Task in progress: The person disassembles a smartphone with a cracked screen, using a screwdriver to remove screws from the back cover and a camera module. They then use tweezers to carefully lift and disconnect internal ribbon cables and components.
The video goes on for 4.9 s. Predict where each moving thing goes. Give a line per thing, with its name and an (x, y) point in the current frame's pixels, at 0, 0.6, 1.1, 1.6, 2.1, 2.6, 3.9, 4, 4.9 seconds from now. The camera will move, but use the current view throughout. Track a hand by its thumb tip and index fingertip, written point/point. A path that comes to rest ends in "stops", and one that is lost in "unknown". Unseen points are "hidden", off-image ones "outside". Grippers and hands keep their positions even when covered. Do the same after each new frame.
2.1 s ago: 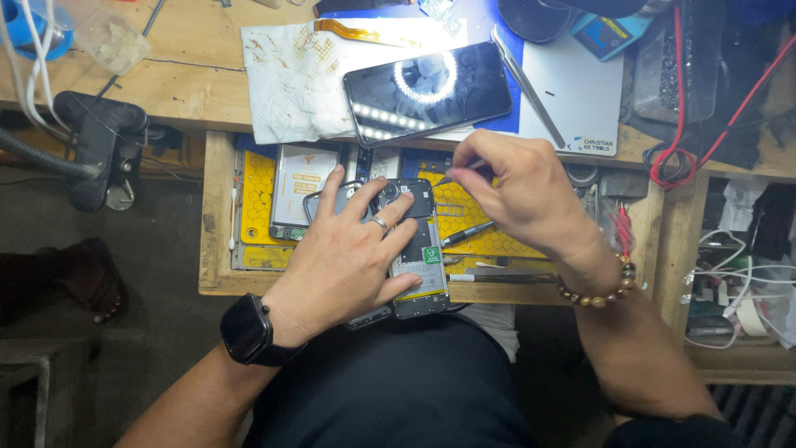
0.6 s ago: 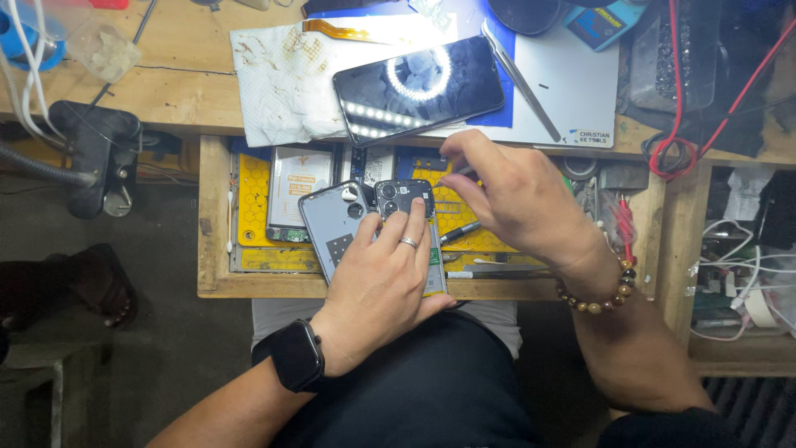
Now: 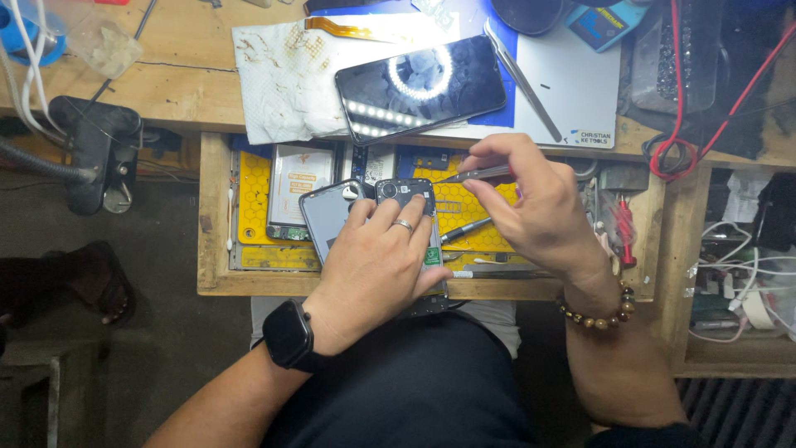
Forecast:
precision screwdriver with red cap: (485, 173) (498, 181) (472, 174) (453, 162) (453, 163) (453, 162) (457, 169) (452, 169) (488, 180)
left hand: (445, 278)/(419, 222) (402, 205)/(394, 206) (339, 247)/(336, 237) (347, 260)/(342, 228) (329, 247)/(337, 232) (308, 240)/(319, 242) (437, 324)/(441, 244) (437, 326)/(440, 244) (436, 257)/(427, 226)
right hand: (466, 181)/(474, 148) (478, 182)/(494, 159) (455, 180)/(466, 157) (439, 174)/(442, 146) (440, 176)/(451, 142) (439, 174)/(451, 142) (444, 176)/(449, 146) (448, 179)/(443, 147) (476, 186)/(488, 157)

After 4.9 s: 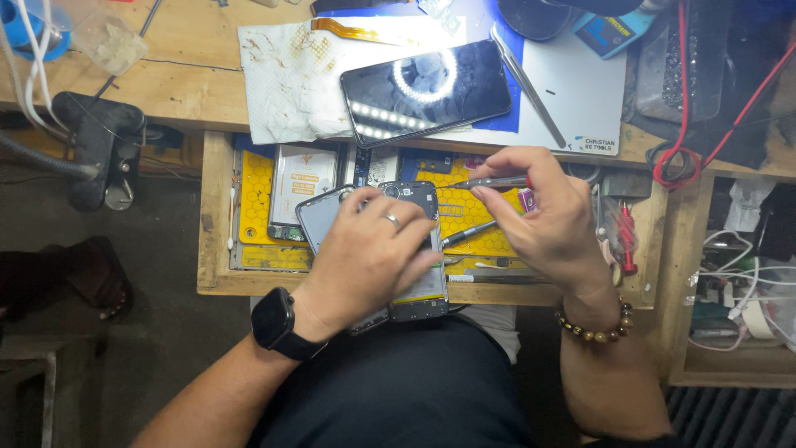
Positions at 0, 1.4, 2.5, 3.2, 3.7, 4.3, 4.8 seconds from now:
precision screwdriver with red cap: (491, 183) (431, 163) (431, 162) (427, 162) (420, 171) (423, 178) (448, 185)
left hand: (438, 259)/(429, 228) (321, 234)/(327, 222) (314, 239)/(318, 217) (419, 332)/(420, 259) (421, 331)/(421, 259) (418, 334)/(419, 260) (431, 312)/(419, 257)
right hand: (479, 189)/(492, 160) (414, 176)/(419, 155) (414, 177)/(423, 145) (413, 178)/(423, 138) (411, 186)/(403, 153) (413, 188)/(409, 152) (433, 192)/(443, 164)

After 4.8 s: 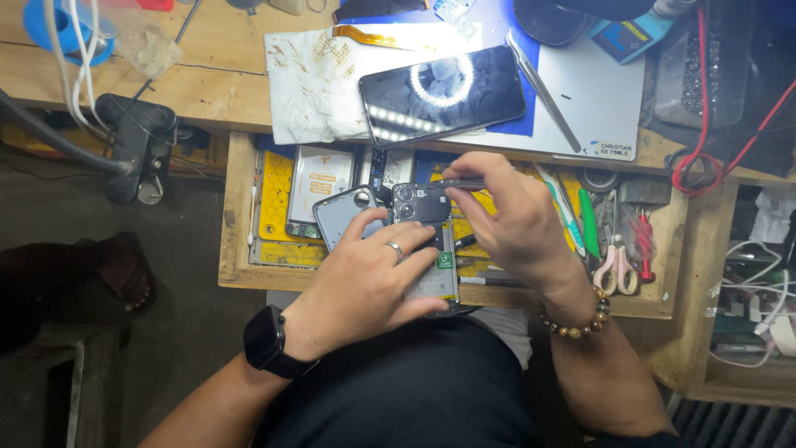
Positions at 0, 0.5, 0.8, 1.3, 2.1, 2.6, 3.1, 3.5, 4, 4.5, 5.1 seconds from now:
precision screwdriver with red cap: (463, 184) (472, 190) (474, 192) (494, 200) (484, 193) (482, 200) (481, 195) (475, 189) (471, 184) (464, 185) (441, 173)
left hand: (442, 309)/(432, 255) (406, 200)/(415, 185) (411, 196)/(413, 195) (408, 191)/(412, 189) (411, 193)/(412, 193) (428, 199)/(420, 194) (402, 198)/(404, 196) (324, 226)/(317, 223) (340, 255)/(328, 258) (413, 315)/(409, 254) (420, 329)/(418, 253)
right hand: (448, 192)/(458, 164) (454, 198)/(470, 176) (458, 198)/(474, 178) (471, 202)/(489, 187) (464, 194)/(483, 178) (463, 201)/(479, 185) (459, 196)/(477, 178) (452, 192)/(463, 175) (450, 188)/(465, 166) (446, 192)/(457, 170) (422, 191)/(433, 158)

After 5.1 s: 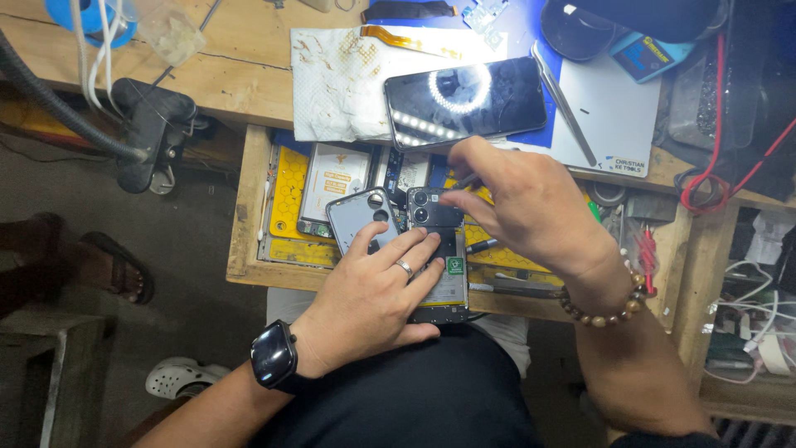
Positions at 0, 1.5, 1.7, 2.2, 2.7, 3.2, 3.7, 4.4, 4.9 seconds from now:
precision screwdriver with red cap: (468, 182) (477, 192) (479, 190) (464, 192) (496, 198) (502, 215) (495, 218) (501, 216) (507, 212)
left hand: (433, 337)/(436, 261) (445, 348)/(430, 277) (457, 344)/(434, 278) (442, 331)/(435, 261) (434, 260)/(426, 243) (440, 209)/(435, 208) (442, 209)/(439, 205) (444, 207)/(437, 200) (438, 194)/(431, 191)
right hand: (447, 199)/(461, 167) (460, 203)/(466, 174) (464, 203)/(473, 173) (457, 201)/(458, 169) (477, 204)/(487, 183) (481, 219)/(495, 199) (479, 222)/(491, 204) (484, 222)/(497, 204) (485, 215)/(500, 199)

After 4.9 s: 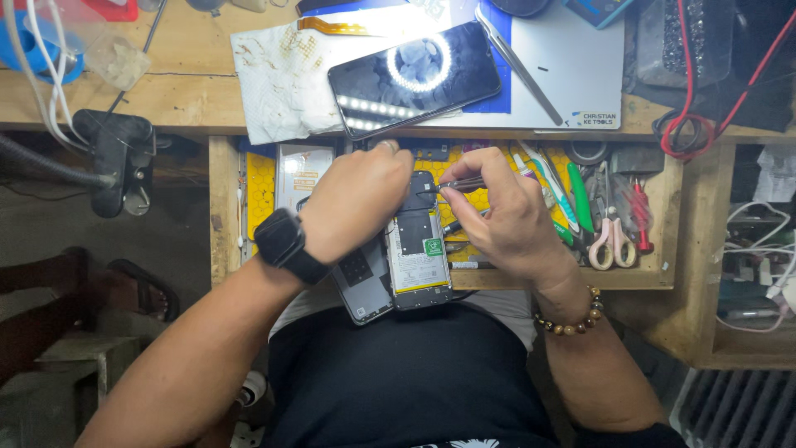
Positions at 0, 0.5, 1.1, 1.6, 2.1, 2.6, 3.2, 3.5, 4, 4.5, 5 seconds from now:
precision screwdriver with red cap: (465, 184) (431, 181) (414, 179) (412, 178) (411, 178) (333, 220) (412, 330) (460, 182) (436, 169) (411, 177) (395, 180)
left hand: (401, 176)/(394, 174) (437, 305)/(416, 232) (432, 331)/(413, 232) (423, 323)/(412, 231) (417, 320)/(408, 233) (415, 289)/(414, 254) (418, 302)/(417, 231) (425, 320)/(415, 237) stops
right hand: (445, 191)/(456, 172) (437, 194)/(426, 174) (410, 190)/(421, 179) (411, 191)/(418, 177) (412, 189)/(414, 173) (326, 240)/(324, 223) (410, 328)/(402, 320) (436, 185)/(433, 172) (417, 177)/(421, 135) (404, 186)/(394, 176) (396, 191)/(384, 173)

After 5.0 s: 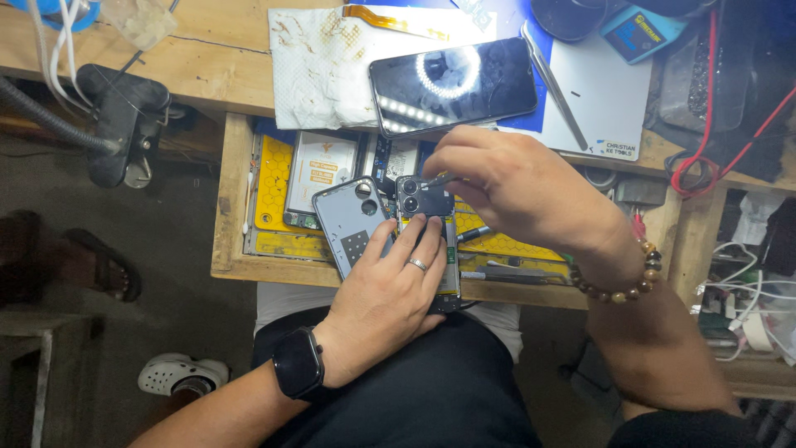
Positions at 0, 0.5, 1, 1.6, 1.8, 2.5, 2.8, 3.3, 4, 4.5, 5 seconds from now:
precision screwdriver with red cap: (442, 179) (447, 175) (451, 187) (538, 194) (460, 189) (428, 175) (428, 175) (362, 194) (481, 167) (444, 171) (439, 172)
left hand: (437, 323)/(439, 237) (437, 324)/(440, 237) (443, 329)/(438, 244) (447, 317)/(439, 255) (438, 333)/(440, 262) (428, 322)/(437, 263) (426, 321)/(435, 262) (423, 303)/(424, 279) (427, 294)/(430, 261) stops
right hand: (441, 191)/(431, 172) (437, 184)/(445, 157) (451, 195)/(440, 176) (503, 193)/(523, 165) (447, 199)/(449, 184) (427, 190)/(437, 184) (427, 190)/(439, 183) (356, 214)/(357, 200) (454, 177)/(455, 162) (425, 180)/(431, 136) (422, 182)/(427, 146)

